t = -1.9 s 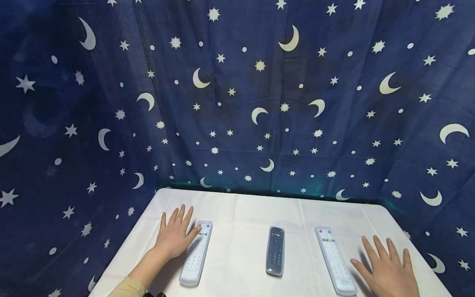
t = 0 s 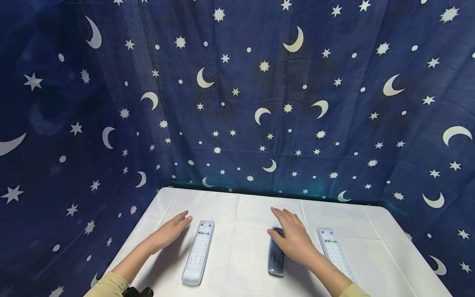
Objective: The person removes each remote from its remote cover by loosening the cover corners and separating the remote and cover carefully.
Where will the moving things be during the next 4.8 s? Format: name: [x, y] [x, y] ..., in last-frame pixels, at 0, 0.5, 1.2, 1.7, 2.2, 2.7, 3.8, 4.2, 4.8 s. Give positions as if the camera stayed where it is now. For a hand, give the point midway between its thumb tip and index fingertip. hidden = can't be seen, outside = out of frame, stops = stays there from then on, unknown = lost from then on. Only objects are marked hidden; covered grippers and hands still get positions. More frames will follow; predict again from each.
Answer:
white remote control: [198, 252] [198, 252] [198, 252] [199, 252] [203, 245] [214, 233] [230, 213] [229, 216] [227, 222]
translucent silicone remote cover: [198, 252] [198, 252] [198, 252] [199, 252] [203, 245] [214, 233] [230, 213] [229, 216] [227, 222]
left hand: [189, 216] [190, 224] [192, 239] [194, 245] [198, 238] [210, 224] [224, 210] [223, 213] [218, 217]
right hand: [272, 220] [237, 226] [216, 240] [211, 244] [211, 240] [224, 225] [237, 210] [236, 215] [234, 220]

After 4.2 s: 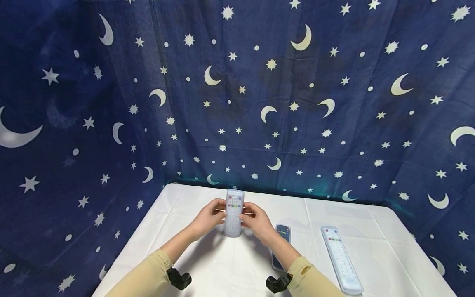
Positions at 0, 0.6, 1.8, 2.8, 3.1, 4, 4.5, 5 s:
white remote control: [234, 213] [232, 218] [230, 245] [233, 226] stops
translucent silicone remote cover: [234, 213] [232, 218] [230, 246] [233, 228] stops
left hand: [228, 209] [223, 213] [228, 237] [229, 218] [229, 202] stops
right hand: [241, 211] [239, 217] [240, 236] [241, 218] [239, 219] [242, 202] stops

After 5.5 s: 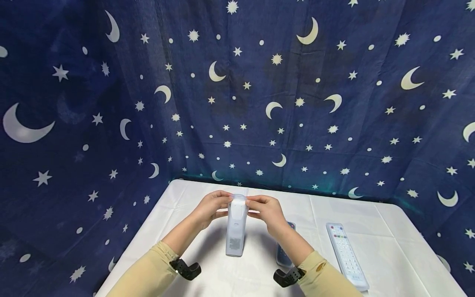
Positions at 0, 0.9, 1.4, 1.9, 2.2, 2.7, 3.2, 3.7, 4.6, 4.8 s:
left hand: [234, 199] [234, 217] [236, 223] [236, 222] [236, 220] [236, 219] [236, 218] [230, 211] [229, 224] [229, 220]
right hand: [247, 201] [249, 203] [248, 214] [249, 211] [253, 203] [250, 211] [249, 208] [238, 201] stops

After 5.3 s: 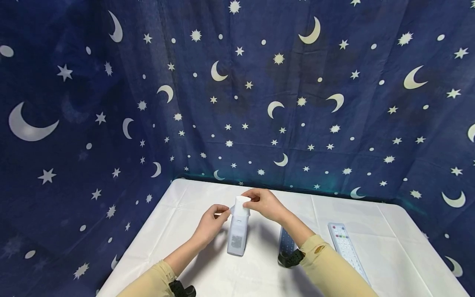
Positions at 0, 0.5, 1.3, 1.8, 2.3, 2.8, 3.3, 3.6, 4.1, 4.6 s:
translucent silicone remote cover: [238, 231] [239, 231] [238, 233] [239, 236] [241, 238] stops
left hand: [230, 212] [233, 216] [231, 223] [242, 221] [251, 220] [252, 231] [234, 219] [237, 216] [236, 218] [232, 227]

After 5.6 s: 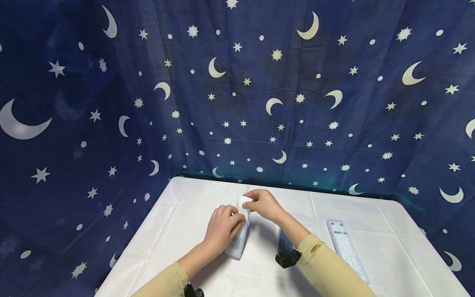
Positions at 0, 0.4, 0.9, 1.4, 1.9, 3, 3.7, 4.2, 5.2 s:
white remote control: [242, 228] [242, 226] [239, 227] [240, 228] [241, 227] [244, 217] stops
left hand: [246, 225] [245, 229] [231, 221] [233, 222] [232, 226] [238, 236] [237, 240] [240, 232] [238, 238]
right hand: [244, 202] [244, 202] [244, 202] [245, 203] [245, 203] [249, 191] [249, 190] [249, 190] [249, 194]

